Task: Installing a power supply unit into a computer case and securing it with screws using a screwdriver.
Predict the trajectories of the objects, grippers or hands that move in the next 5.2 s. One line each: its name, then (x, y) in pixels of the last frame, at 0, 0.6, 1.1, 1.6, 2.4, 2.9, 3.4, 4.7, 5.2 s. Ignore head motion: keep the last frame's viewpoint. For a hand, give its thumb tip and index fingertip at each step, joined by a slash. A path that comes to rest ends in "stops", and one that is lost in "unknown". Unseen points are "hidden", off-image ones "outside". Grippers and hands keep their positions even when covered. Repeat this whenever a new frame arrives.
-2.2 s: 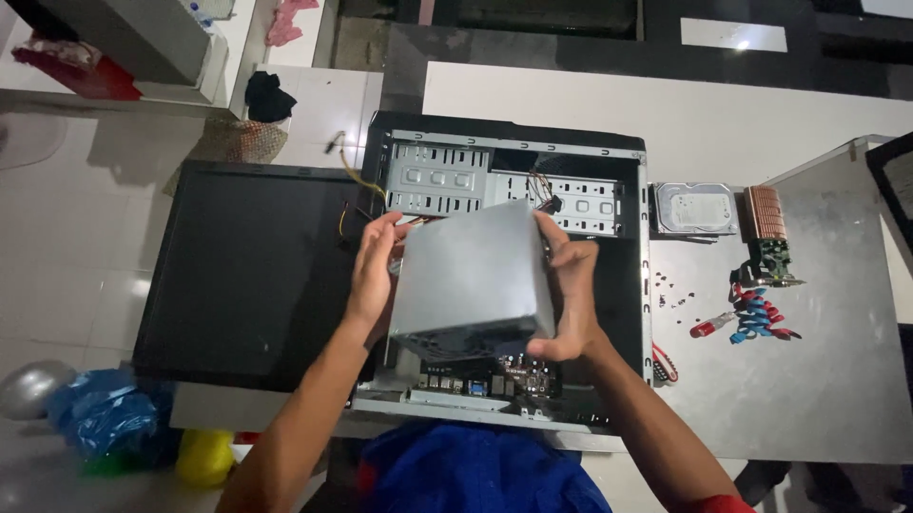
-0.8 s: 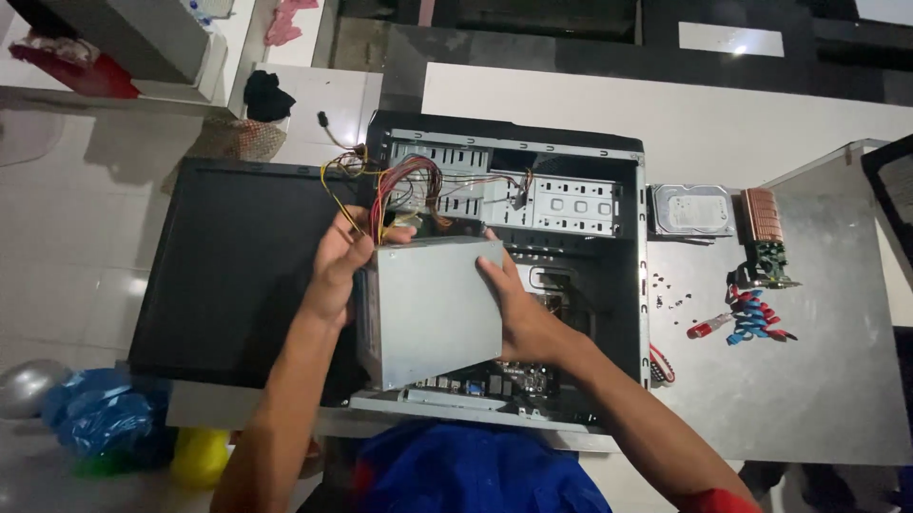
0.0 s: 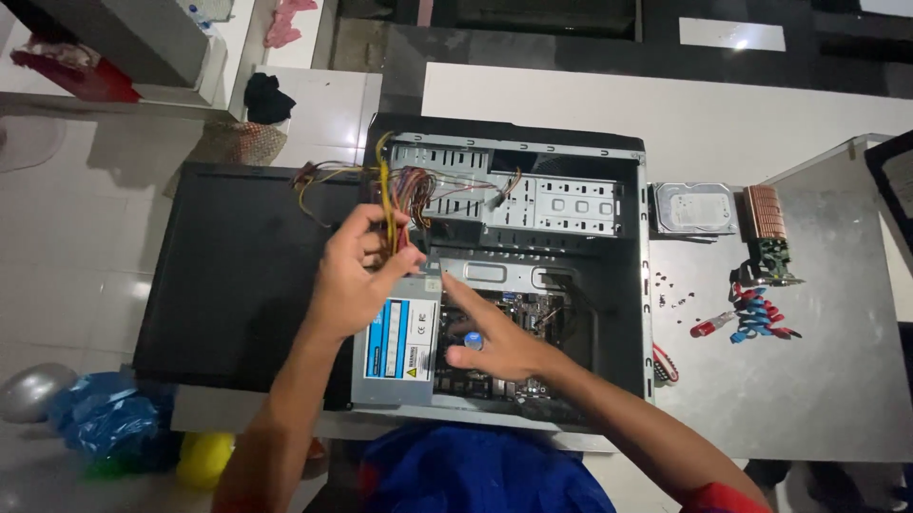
gray power supply unit: (399, 336) (425, 322) (410, 331) (411, 327) (408, 339) (415, 325) (409, 327) (405, 319) (401, 322)
left hand: (418, 250)/(407, 216) (437, 236)/(439, 204) (422, 252)/(423, 219) (424, 228)/(399, 186) (432, 234)/(458, 181) (410, 188)/(390, 152) (392, 214)/(378, 169) (421, 194)/(375, 141) (393, 277)/(351, 219)
right hand: (437, 361)/(437, 271) (443, 305)/(432, 274) (413, 383)/(421, 264) (421, 386)/(416, 308) (430, 402)/(426, 342) (423, 389)/(437, 319) (423, 389)/(430, 327) (413, 381)/(426, 310) (411, 383)/(410, 267)

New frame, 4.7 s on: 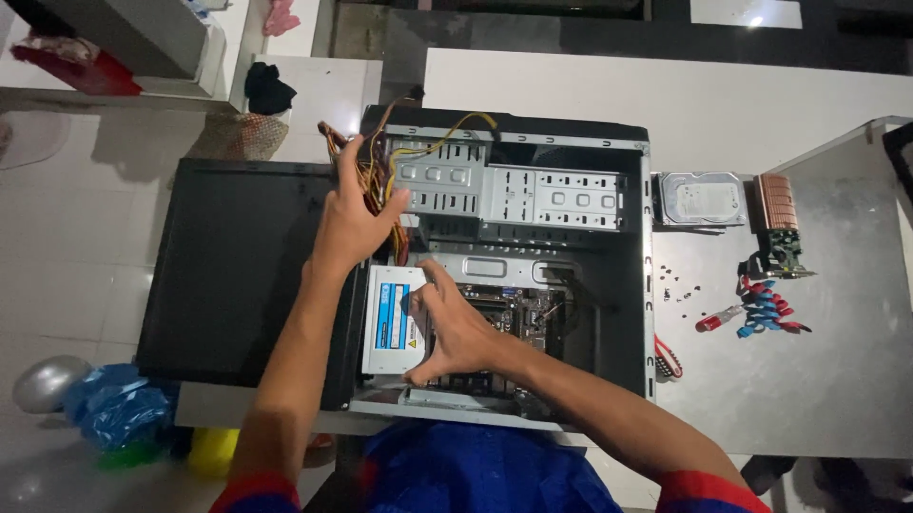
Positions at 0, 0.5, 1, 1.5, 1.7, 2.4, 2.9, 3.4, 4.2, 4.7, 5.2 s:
gray power supply unit: (395, 321) (391, 323) (389, 326) (386, 323) (383, 323) (384, 325) (380, 330) (376, 344) (376, 349) (381, 351) (390, 354)
left hand: (408, 192)/(360, 138) (382, 278)/(339, 218) (373, 287)/(342, 238) (367, 288)/(341, 237) (373, 291)/(341, 236) (374, 297)/(341, 234) (374, 281)/(338, 232) (377, 277)/(338, 238) (377, 274)/(339, 238) (368, 301)/(366, 285) (401, 329)/(394, 300)
right hand: (404, 384)/(417, 311) (401, 386)/(400, 267) (394, 387)/(392, 285) (394, 386)/(390, 282) (387, 385)/(384, 284) (383, 324)/(389, 255) (366, 291)/(363, 265) (370, 286)/(369, 295) (366, 283)/(378, 302) (378, 313)/(389, 293) (606, 305)/(597, 289)

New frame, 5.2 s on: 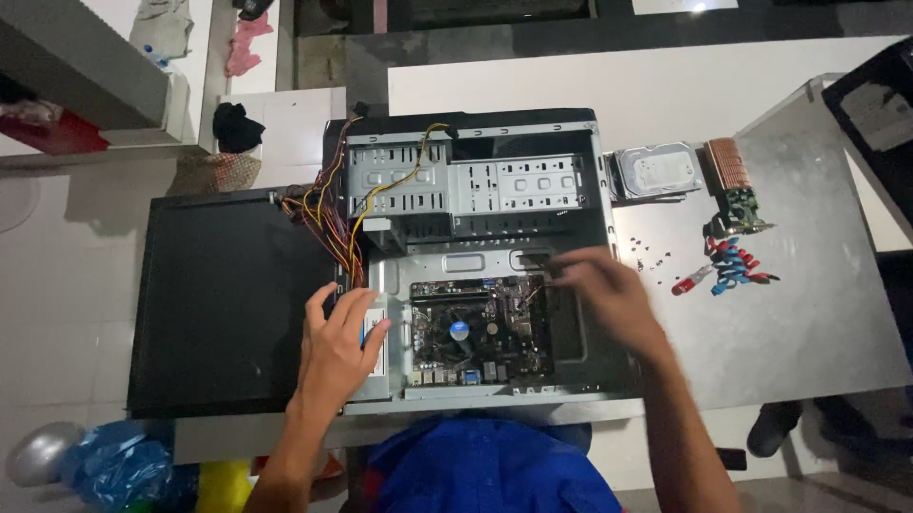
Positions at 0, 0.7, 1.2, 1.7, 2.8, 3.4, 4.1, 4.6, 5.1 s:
stars-and-stripes handled screwdriver: (631, 310) (631, 310) (672, 271) (662, 258) (650, 377) (474, 390) (452, 374) (434, 408) (351, 435)
small screw: hidden hidden hidden hidden hidden (451, 369) (443, 362) (435, 376) (382, 387)
left hand: (384, 323)/(374, 297) (392, 333)/(377, 295) (390, 332)/(378, 295) (390, 330)/(377, 294) (392, 329)/(379, 294) (450, 371)/(453, 362) (444, 363)/(449, 374) (443, 381)/(446, 379) (370, 384)/(391, 385)
right hand: (573, 269)/(564, 257) (618, 313)/(623, 295) (656, 271)/(659, 267) (656, 263)/(660, 267) (629, 312)/(625, 318) (456, 365)/(460, 370) (445, 361)/(449, 368) (438, 380)/(441, 383) (395, 414)/(400, 419)

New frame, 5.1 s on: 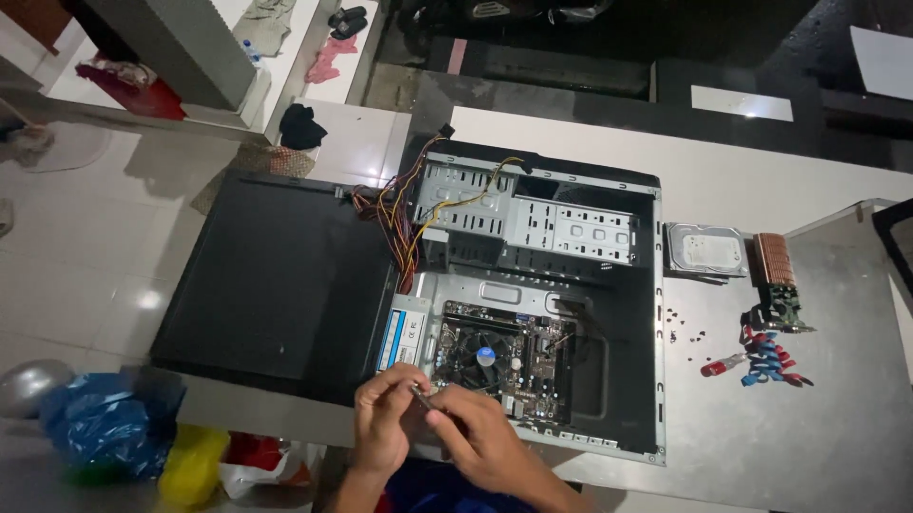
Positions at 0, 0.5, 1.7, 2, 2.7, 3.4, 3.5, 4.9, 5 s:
stars-and-stripes handled screwdriver: (428, 405) (436, 409) (366, 508) (371, 506) (385, 495) (390, 489) (390, 490) (395, 480) (394, 481)
left hand: (405, 382)/(423, 389) (403, 379)/(423, 388) (362, 437)/(371, 431) (384, 433)/(391, 427) (399, 422)/(406, 423) (398, 422)/(401, 422) (399, 422)/(400, 426) (401, 417)/(401, 420) (398, 417)/(394, 427)
right hand: (429, 414)/(429, 422) (427, 415)/(423, 410) (359, 464)/(373, 472) (378, 461)/(374, 465) (394, 445)/(399, 455) (401, 437)/(394, 442) stops

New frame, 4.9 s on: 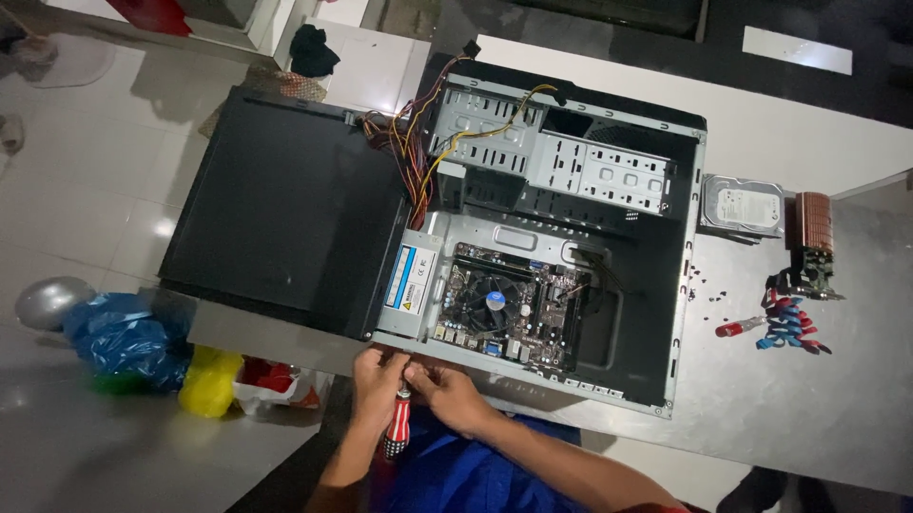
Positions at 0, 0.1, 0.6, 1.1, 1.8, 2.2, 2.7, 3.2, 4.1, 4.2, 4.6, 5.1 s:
stars-and-stripes handled screwdriver: (399, 413) (399, 414) (396, 424) hidden hidden (730, 398) (691, 406) stops
left hand: (408, 354)/(408, 358) (405, 355)/(400, 363) (396, 402)/(400, 400) (530, 377)/(526, 364) (408, 287)/(403, 258) (387, 292)/(373, 242) (387, 290)/(373, 242) (390, 292)/(374, 246) (400, 284)/(383, 237) (399, 283)/(382, 236) (401, 282)/(383, 235) (439, 271)/(438, 236)
right hand: (408, 372)/(402, 380) (406, 376)/(400, 379) (393, 416)/(392, 416) (530, 363)/(534, 360) (712, 357)/(716, 353) (678, 338)/(683, 333) (673, 338)/(685, 332) (665, 344)/(682, 315) (651, 335)/(669, 305) (651, 337)/(667, 307) (659, 327)/(674, 298) (660, 325)/(676, 298)

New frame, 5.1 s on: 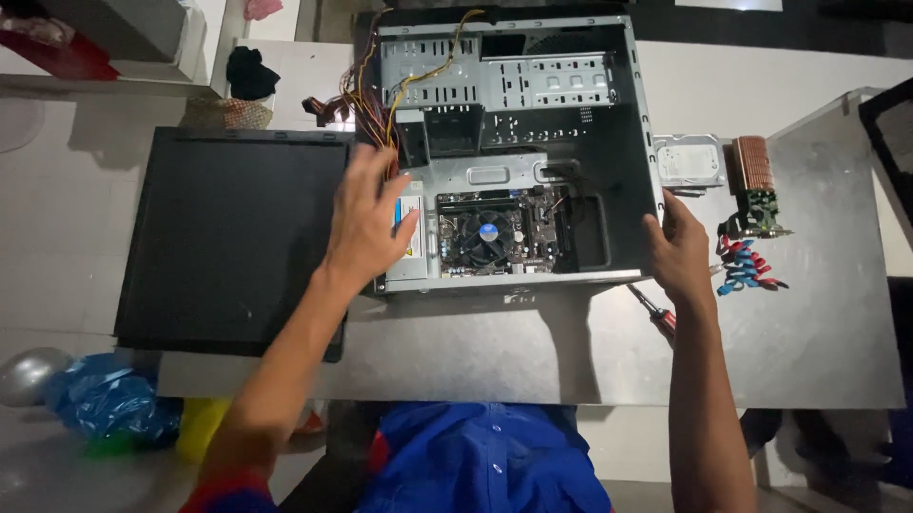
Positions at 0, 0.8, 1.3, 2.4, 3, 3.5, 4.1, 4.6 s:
stars-and-stripes handled screwdriver: (660, 316) (660, 316) (660, 316) (653, 315) (658, 325) (649, 323) (497, 356) (483, 353)
left hand: (415, 211)/(407, 173) (436, 223)/(427, 192) (440, 241)/(431, 208) (439, 240)/(431, 203) (436, 239)/(429, 205) (426, 224)/(423, 193) (459, 367)/(463, 353) (449, 349)/(454, 350)
right hand: (649, 213)/(659, 185) (646, 217)/(658, 191) (645, 218)/(657, 193) (648, 313)/(656, 304) (653, 306)/(663, 298) (626, 331)/(623, 322) (462, 360)/(464, 358) (470, 359)/(473, 348)

